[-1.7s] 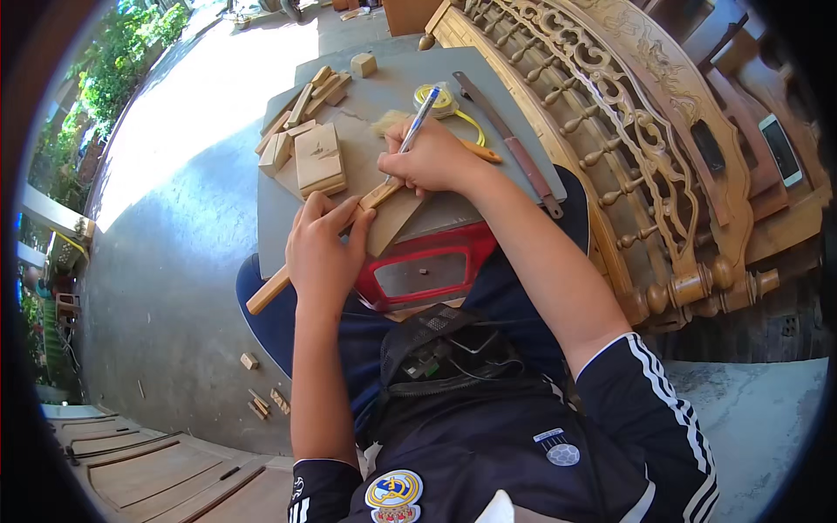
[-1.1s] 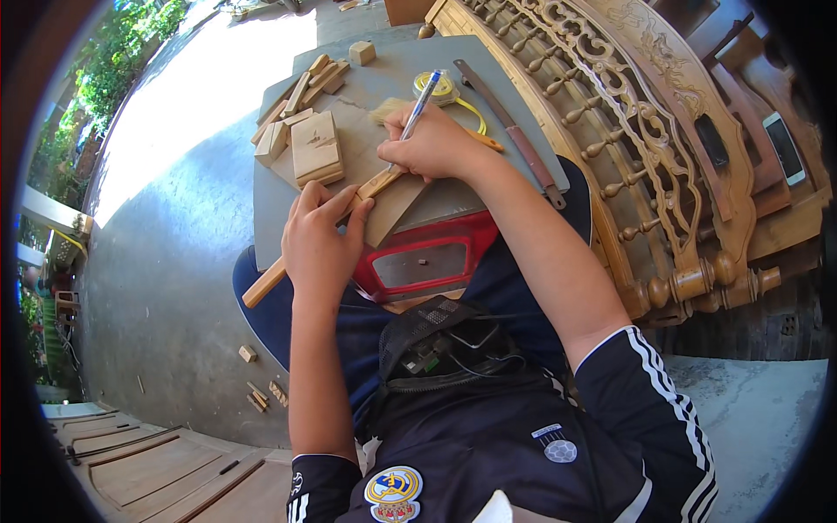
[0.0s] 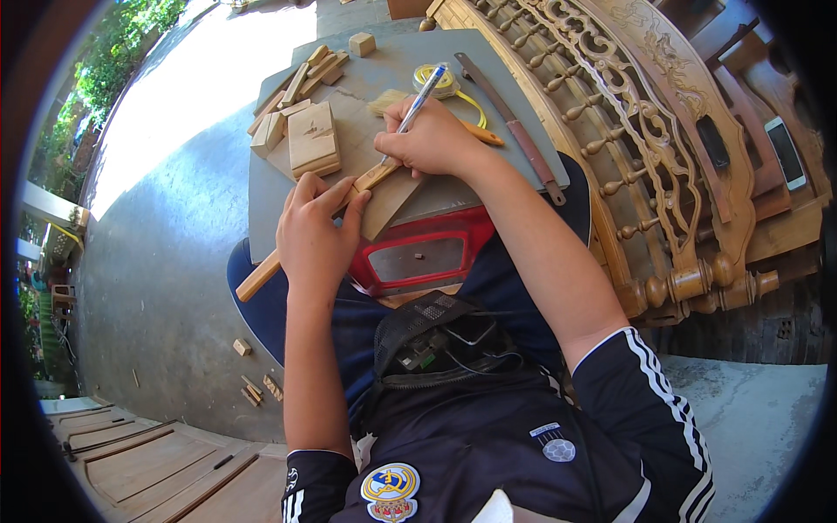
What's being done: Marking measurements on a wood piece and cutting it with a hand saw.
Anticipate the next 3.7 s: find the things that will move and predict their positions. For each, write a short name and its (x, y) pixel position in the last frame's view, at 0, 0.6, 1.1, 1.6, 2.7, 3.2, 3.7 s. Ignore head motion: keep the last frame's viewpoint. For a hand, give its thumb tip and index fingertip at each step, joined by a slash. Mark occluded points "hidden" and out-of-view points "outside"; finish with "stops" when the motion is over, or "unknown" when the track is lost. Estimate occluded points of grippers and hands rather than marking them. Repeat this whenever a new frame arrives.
blue and white ballpoint pen: (415, 109) (413, 105) (413, 106) (414, 106) (469, 106) hidden hidden
right hand: (375, 146)/(399, 148) (375, 145)/(401, 146) (377, 143)/(402, 143) (376, 145)/(402, 147) (405, 119)/(430, 130) unknown

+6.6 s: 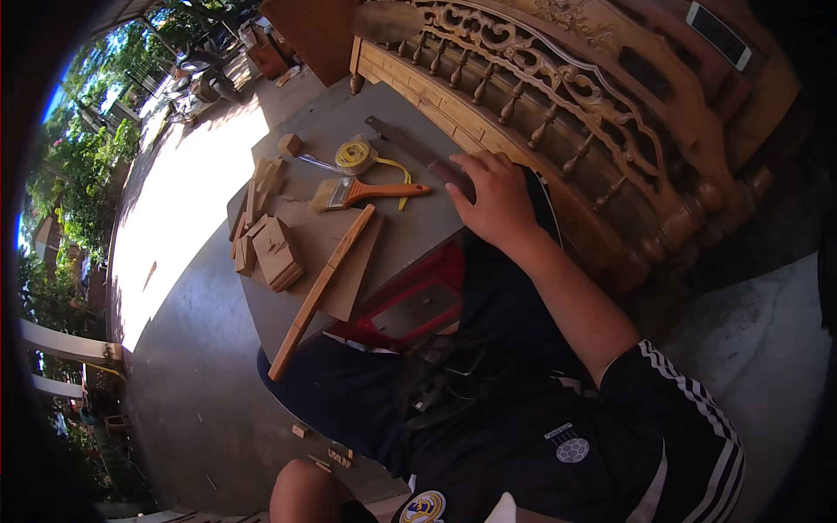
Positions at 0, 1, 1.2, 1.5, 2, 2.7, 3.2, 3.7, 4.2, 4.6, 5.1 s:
narrow hand saw with brown handle: (434, 166) (393, 227) (374, 255) (363, 281) (382, 295) (361, 337) (372, 320) (363, 307) (354, 311) (365, 314) (365, 317)
right hand: (456, 186)/(460, 157) (455, 272)/(447, 233) (451, 288)/(448, 250) (444, 308)/(438, 277) (444, 301)/(434, 282) (431, 339)/(414, 318) (416, 357)/(380, 299) (409, 340)/(361, 287) (407, 340)/(367, 282) (426, 332)/(407, 296) (414, 340)/(395, 306)

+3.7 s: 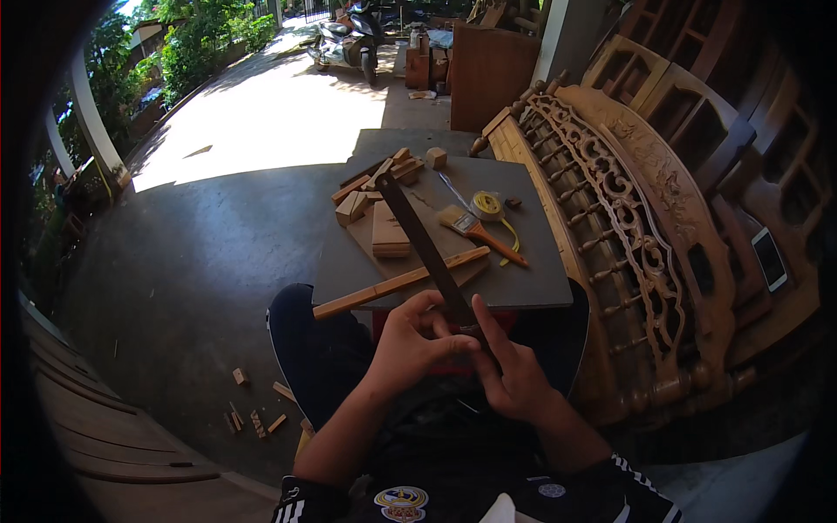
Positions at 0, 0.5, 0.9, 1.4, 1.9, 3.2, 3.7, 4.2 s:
narrow hand saw with brown handle: (460, 311) (454, 310) (456, 317) (455, 319) (466, 295) (486, 325) (470, 301) (467, 288)
left hand: (472, 341)/(459, 306) (435, 286)/(434, 277) (444, 306)/(445, 310) (449, 318)/(445, 324) (428, 283)/(421, 273) (440, 273)/(431, 269) stops
right hand: (474, 356)/(479, 295) (469, 355)/(475, 296) (482, 359)/(488, 325) (473, 359)/(475, 326) (475, 321)/(478, 299) (499, 348)/(498, 330) (478, 324)/(478, 306) (473, 308)/(473, 291)

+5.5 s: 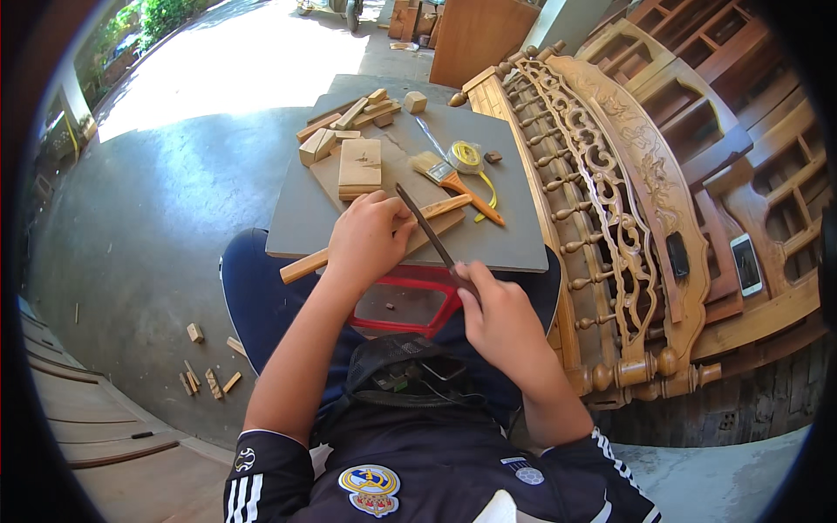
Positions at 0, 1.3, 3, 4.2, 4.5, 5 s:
narrow hand saw with brown handle: (451, 267) (442, 266) (438, 245) (435, 237) stops
right hand: (464, 292)/(462, 274) (451, 299)/(454, 275) (449, 273)/(450, 253) (443, 264)/(446, 243) stops

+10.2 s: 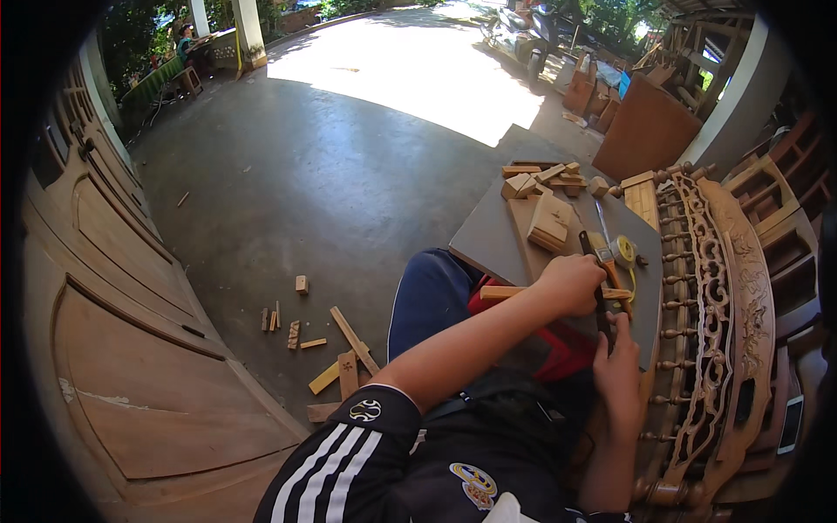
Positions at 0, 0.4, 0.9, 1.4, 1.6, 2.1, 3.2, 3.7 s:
narrow hand saw with brown handle: (602, 311) (596, 313) (592, 312) (601, 354) (599, 341) (606, 350) (595, 311) (606, 346)
right hand: (605, 334)/(611, 317) (597, 337)/(604, 322) (590, 336)/(598, 322) (598, 383)/(608, 365) (596, 366)/(605, 349) (608, 390)/(620, 364) (594, 338)/(601, 321) (603, 372)/(610, 355)

